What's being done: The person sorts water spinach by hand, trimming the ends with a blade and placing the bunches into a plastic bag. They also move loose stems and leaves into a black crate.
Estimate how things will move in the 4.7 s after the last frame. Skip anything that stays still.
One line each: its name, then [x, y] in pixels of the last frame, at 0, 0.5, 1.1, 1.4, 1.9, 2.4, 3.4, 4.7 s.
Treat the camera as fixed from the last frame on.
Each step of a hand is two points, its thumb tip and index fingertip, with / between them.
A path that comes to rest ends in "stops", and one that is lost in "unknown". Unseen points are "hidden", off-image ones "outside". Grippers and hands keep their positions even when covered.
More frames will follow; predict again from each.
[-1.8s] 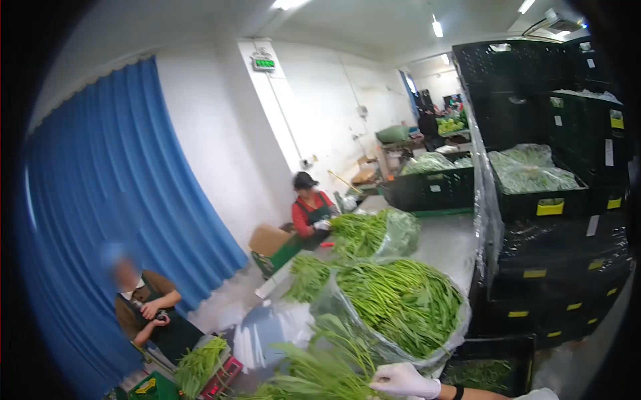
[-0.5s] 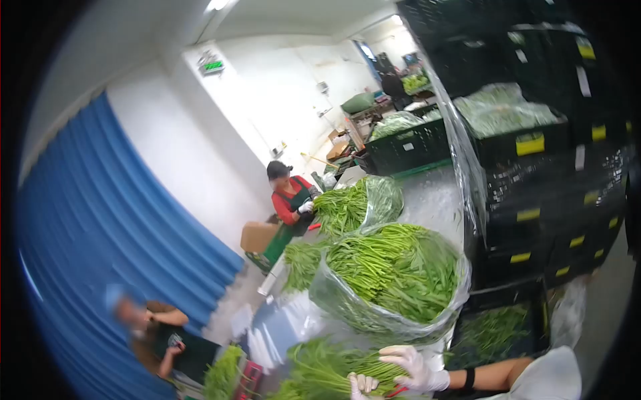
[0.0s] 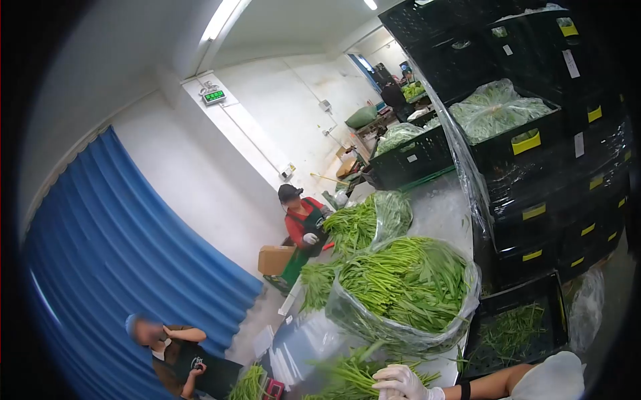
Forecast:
bunch of water spinach: [353, 380] outside outside outside [366, 367] [382, 356] [378, 367] outside
water spinach stalk: hidden hidden [374, 364] [362, 348] [399, 332] hidden hidden hidden
left hand: [375, 382]/[381, 382] outside outside [382, 393]/[381, 390] [421, 363]/[417, 361] [420, 361]/[421, 357] [424, 381]/[422, 378] outside
right hand: [389, 399]/[377, 386] [407, 277]/[399, 278] [404, 369]/[405, 369] [395, 381]/[396, 380] [432, 363]/[426, 368] [464, 329]/[459, 331] [421, 356]/[424, 355] [420, 374]/[422, 368]

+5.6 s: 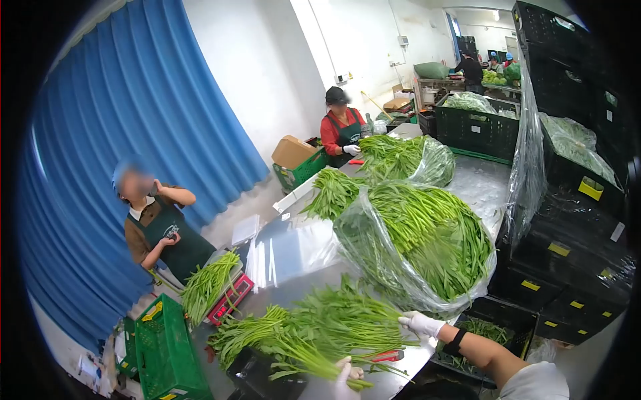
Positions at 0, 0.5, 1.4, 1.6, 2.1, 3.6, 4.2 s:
bunch of water spinach: [302, 355] [352, 332] [357, 317] [362, 317] [371, 307] [356, 290] [357, 287]
few water spinach stalks: [366, 305] [375, 270] hidden hidden hidden hidden hidden
left hand: [348, 364]/[348, 356] [395, 343]/[394, 334] [406, 344]/[403, 338] [409, 341]/[406, 332] [418, 340]/[411, 327] [400, 343]/[392, 336] [390, 335]/[390, 332]
right hand: [398, 318]/[401, 317] [411, 332]/[399, 331] [402, 329]/[406, 327] [424, 316]/[427, 315] [431, 332]/[432, 314] [383, 325]/[385, 320] [416, 335]/[409, 305]

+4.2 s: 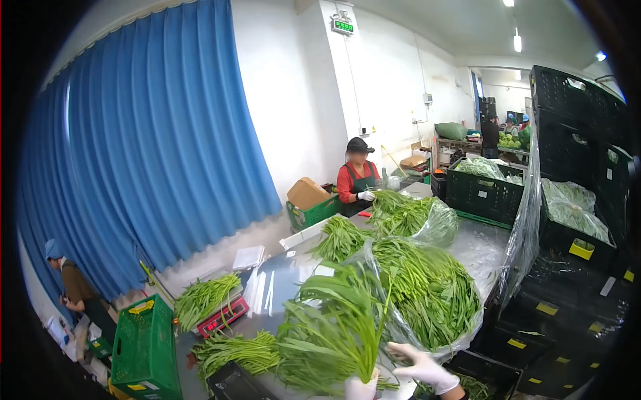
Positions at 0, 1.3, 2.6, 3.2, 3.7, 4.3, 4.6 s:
bunch of water spinach: [349, 325] [341, 349] [348, 351] [350, 349] [356, 346] [344, 359] [305, 364]
left hand: [371, 371]/[372, 369] [376, 378]/[375, 371] [374, 385]/[370, 381] [368, 386]/[364, 380] [368, 386]/[366, 380] [361, 396]/[361, 388] outside
right hand: [394, 371]/[392, 345] [369, 386]/[371, 370] [369, 345]/[368, 333] [372, 355]/[373, 350] [416, 334]/[417, 337] [351, 386]/[337, 388] [347, 355]/[343, 358]

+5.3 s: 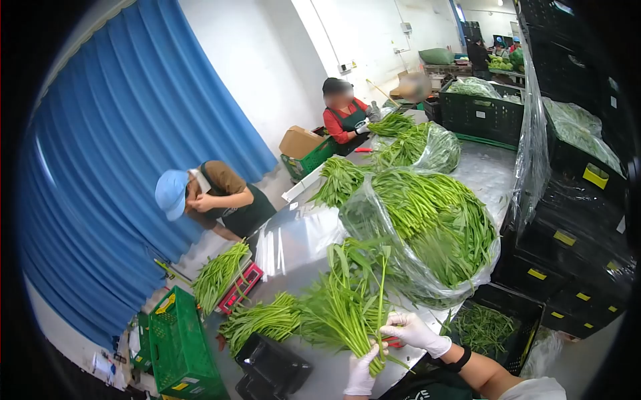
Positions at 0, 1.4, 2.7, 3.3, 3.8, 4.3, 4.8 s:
bunch of water spinach: [346, 315] [344, 306] [435, 232] [356, 285] [303, 306] [293, 330] [318, 323]
water spinach stalk: hidden hidden hidden hidden hidden [352, 304] [385, 272]
left hand: [376, 346]/[375, 342] [379, 341]/[376, 336] [428, 319]/[423, 290] [396, 292]/[398, 290] [345, 332]/[346, 329] [344, 345]/[344, 343] [366, 331]/[367, 327]
right hand: [382, 331]/[384, 336] [377, 343]/[383, 339] [428, 298]/[412, 292] [439, 337]/[438, 317] [407, 306]/[403, 302] [382, 314]/[386, 310] [415, 305]/[409, 305]

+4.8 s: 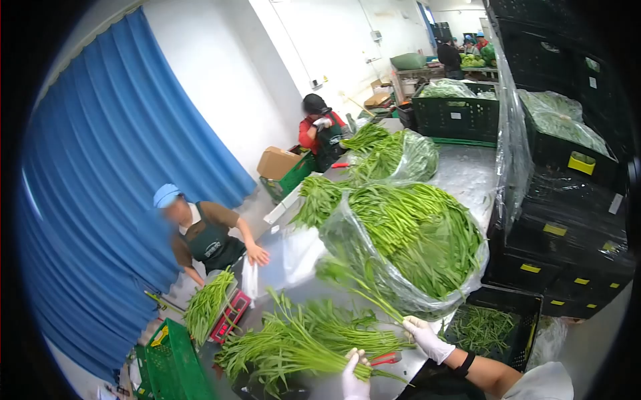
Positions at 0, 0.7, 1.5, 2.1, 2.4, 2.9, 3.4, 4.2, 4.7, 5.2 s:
bunch of water spinach: [306, 350] [360, 319] [343, 325] [362, 315] [370, 312] [371, 319] [345, 322] [342, 326] [336, 321] [332, 326]
water spinach stalk: [369, 292] [385, 300] [358, 307] hidden hidden hidden hidden hidden hidden hidden
left hand: [355, 353]/[355, 349] [415, 332]/[415, 327] [390, 333]/[390, 328] [392, 349]/[402, 346] [396, 349]/[406, 346] [398, 345]/[406, 341] [412, 340]/[402, 334] [408, 341]/[395, 334] [406, 341]/[393, 337] [378, 333]/[377, 325]
right hand: [404, 322]/[397, 323] [426, 336]/[425, 333] [474, 292]/[464, 298] [398, 335]/[397, 336] [402, 335]/[393, 338] [425, 318]/[430, 320] [395, 325]/[395, 302] [396, 330]/[400, 320] [395, 323]/[402, 320] [479, 294]/[468, 288]

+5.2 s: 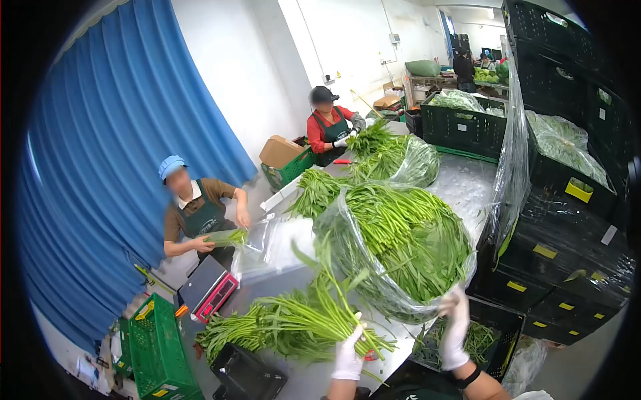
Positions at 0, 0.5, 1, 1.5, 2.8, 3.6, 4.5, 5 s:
bunch of water spinach: [316, 315] [304, 322] [305, 319] [281, 321] [329, 318] [331, 323] [342, 318] [262, 345]
left hand: [359, 327]/[359, 319] [340, 333]/[347, 327] [334, 333]/[336, 325] [316, 341]/[309, 333] [379, 332]/[378, 335] [379, 350]/[375, 345] [376, 354]/[378, 350] [304, 367]/[302, 360]
right hand: [461, 301]/[451, 293] [379, 339]/[366, 328] [413, 337]/[411, 327] [362, 338]/[365, 329] [478, 304]/[468, 303] [380, 327]/[376, 323] [390, 329]/[394, 327] [359, 331]/[362, 331]

